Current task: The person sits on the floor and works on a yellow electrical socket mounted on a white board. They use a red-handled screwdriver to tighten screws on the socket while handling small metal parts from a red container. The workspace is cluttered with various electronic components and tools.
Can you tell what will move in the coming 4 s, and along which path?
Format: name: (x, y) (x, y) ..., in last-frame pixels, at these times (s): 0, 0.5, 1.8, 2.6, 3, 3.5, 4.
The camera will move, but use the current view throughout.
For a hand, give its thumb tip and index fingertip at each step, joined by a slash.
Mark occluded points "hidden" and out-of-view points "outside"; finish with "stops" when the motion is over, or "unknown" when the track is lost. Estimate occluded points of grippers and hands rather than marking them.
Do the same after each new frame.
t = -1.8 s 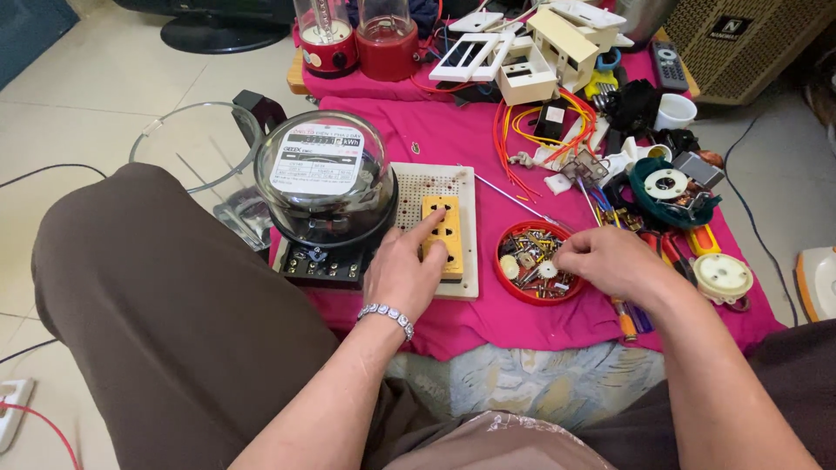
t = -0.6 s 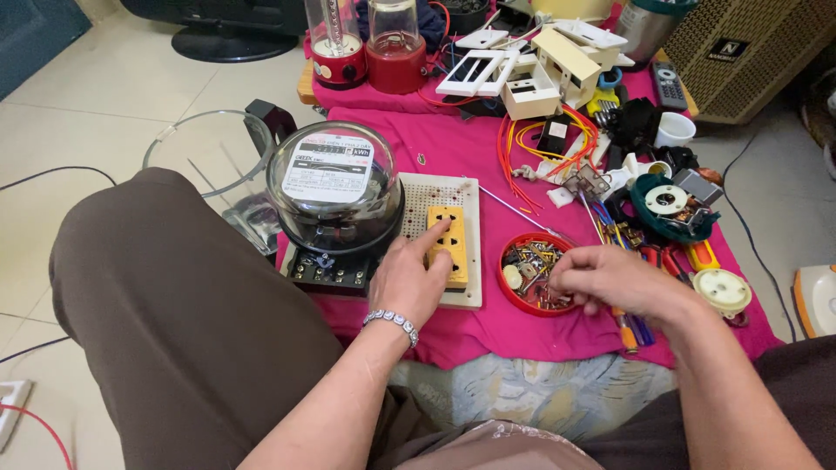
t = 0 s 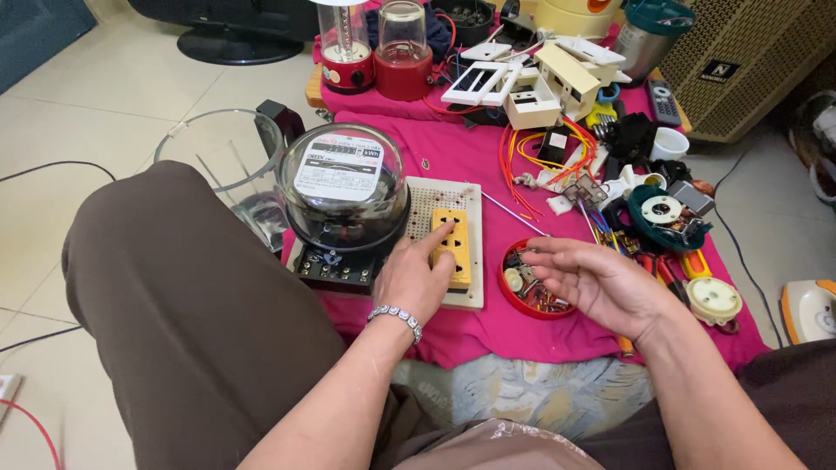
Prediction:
small white plastic gear: hidden hidden hidden hidden (563, 288) (568, 285) (538, 291)
left hand: (447, 255)/(452, 227) (447, 253)/(435, 213) (447, 256)/(430, 217) stops
right hand: (556, 256)/(534, 239) (562, 281)/(556, 273) (564, 281)/(561, 278) (543, 284)/(530, 277) (569, 287)/(566, 285) (566, 281)/(567, 276) (585, 275)/(579, 274)

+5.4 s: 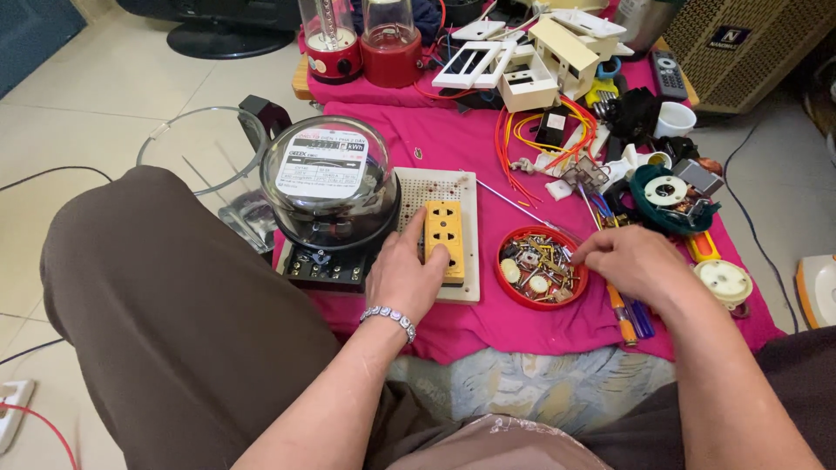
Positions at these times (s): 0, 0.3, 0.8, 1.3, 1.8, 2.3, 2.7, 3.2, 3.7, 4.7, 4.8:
right hand: (590, 260)/(579, 263) (587, 260)/(572, 256) (585, 276)/(577, 271) (570, 276)/(570, 274) (573, 268)/(577, 269) (571, 267)/(576, 266) (567, 279)/(553, 276) (579, 269)/(567, 263) (575, 267)/(557, 253) (579, 263)/(560, 262) (581, 258)/(559, 249)

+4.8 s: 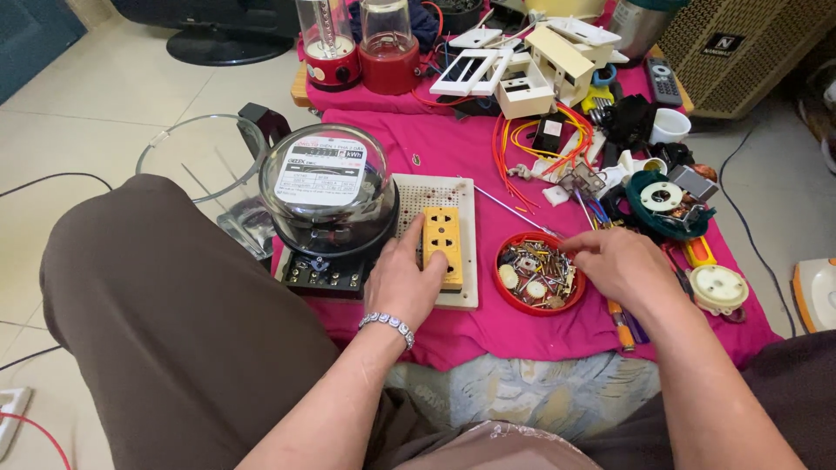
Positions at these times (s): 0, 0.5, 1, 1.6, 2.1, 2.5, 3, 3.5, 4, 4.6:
right hand: (582, 261)/(561, 252) (594, 257)/(576, 258) (596, 255)/(579, 258) (590, 266)/(571, 257) (599, 259)/(579, 259) (594, 270)/(577, 278) (588, 285)/(564, 297) (552, 301)/(558, 295) (578, 274)/(571, 273) (579, 278)/(559, 279)

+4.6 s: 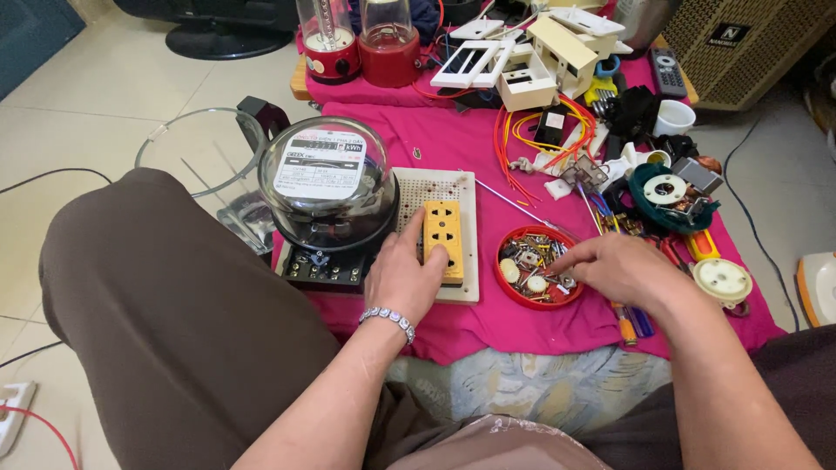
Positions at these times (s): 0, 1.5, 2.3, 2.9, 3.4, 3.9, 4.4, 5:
right hand: (577, 274)/(557, 276) (573, 274)/(548, 266) (581, 267)/(560, 258) (579, 260)/(556, 245) (583, 248)/(574, 239) (552, 259)/(541, 253) (546, 261)/(534, 250) (554, 256)/(541, 252)

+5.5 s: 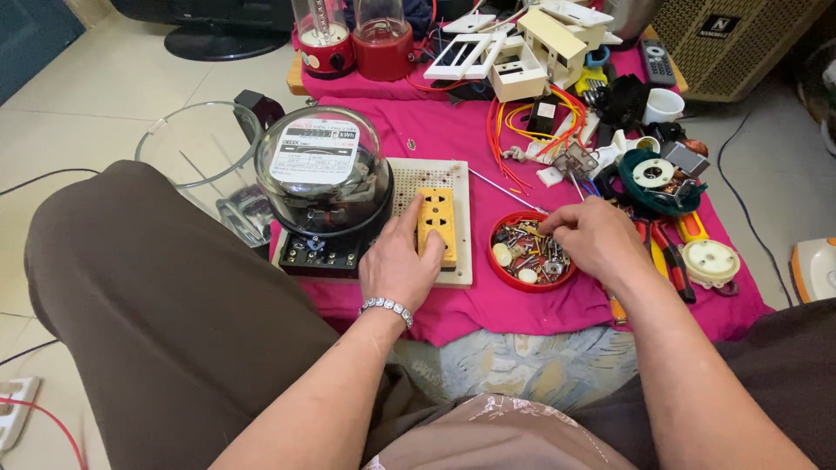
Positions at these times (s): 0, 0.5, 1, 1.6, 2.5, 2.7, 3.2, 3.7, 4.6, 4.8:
left hand: (435, 236)/(419, 196) (434, 236)/(420, 197) (433, 237)/(419, 196) (433, 237)/(419, 197) (434, 236)/(420, 196) (434, 236)/(420, 196) (432, 233)/(417, 195) (431, 234)/(417, 197) (432, 238)/(414, 215) (418, 234)/(418, 216)
right hand: (560, 234)/(543, 231) (573, 232)/(551, 230) (573, 233)/(554, 231) (570, 237)/(553, 236) (564, 238)/(556, 232) (545, 238)/(539, 235) (539, 237)/(542, 238) (543, 234)/(547, 237) (557, 236)/(562, 234) (552, 227)/(554, 226)

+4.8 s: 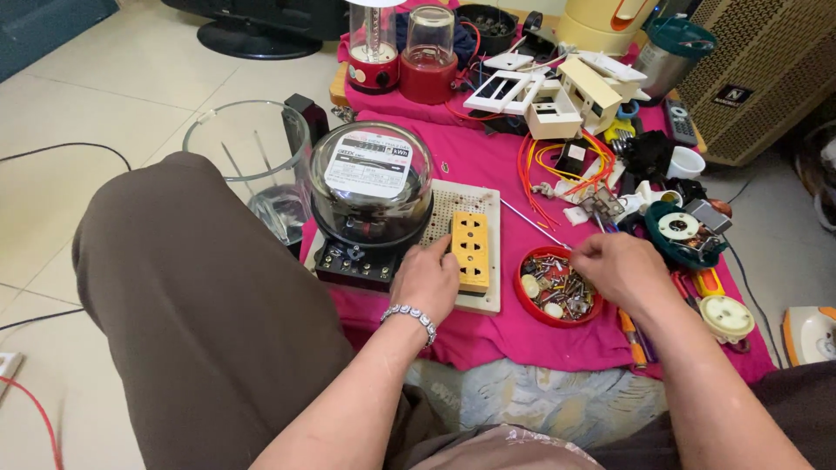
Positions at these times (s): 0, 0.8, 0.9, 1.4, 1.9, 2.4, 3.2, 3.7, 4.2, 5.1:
red-handled screwdriver: (559, 243) (559, 243) (559, 243) (559, 243) (559, 243) (571, 247) (626, 191) (603, 177) (585, 165) (550, 155)
small metal screw: (571, 258) (465, 245) (465, 246) (466, 244) (472, 233) stops
left hand: (449, 257)/(448, 239) (451, 257)/(449, 238) (451, 256)/(449, 238) (451, 257)/(447, 238) (469, 260)/(448, 240) (472, 255)/(449, 240) (500, 274)/(450, 234) (503, 270)/(447, 233) (502, 269)/(445, 234) (504, 279)/(445, 238)
right hand: (577, 265)/(577, 264) (475, 259)/(474, 256) (474, 259)/(475, 255) (474, 261)/(474, 255) (550, 234)/(553, 227) (604, 276)/(597, 266) (687, 161)/(685, 150) (573, 194)/(565, 192) (550, 181)/(544, 177) (509, 182)/(512, 184)

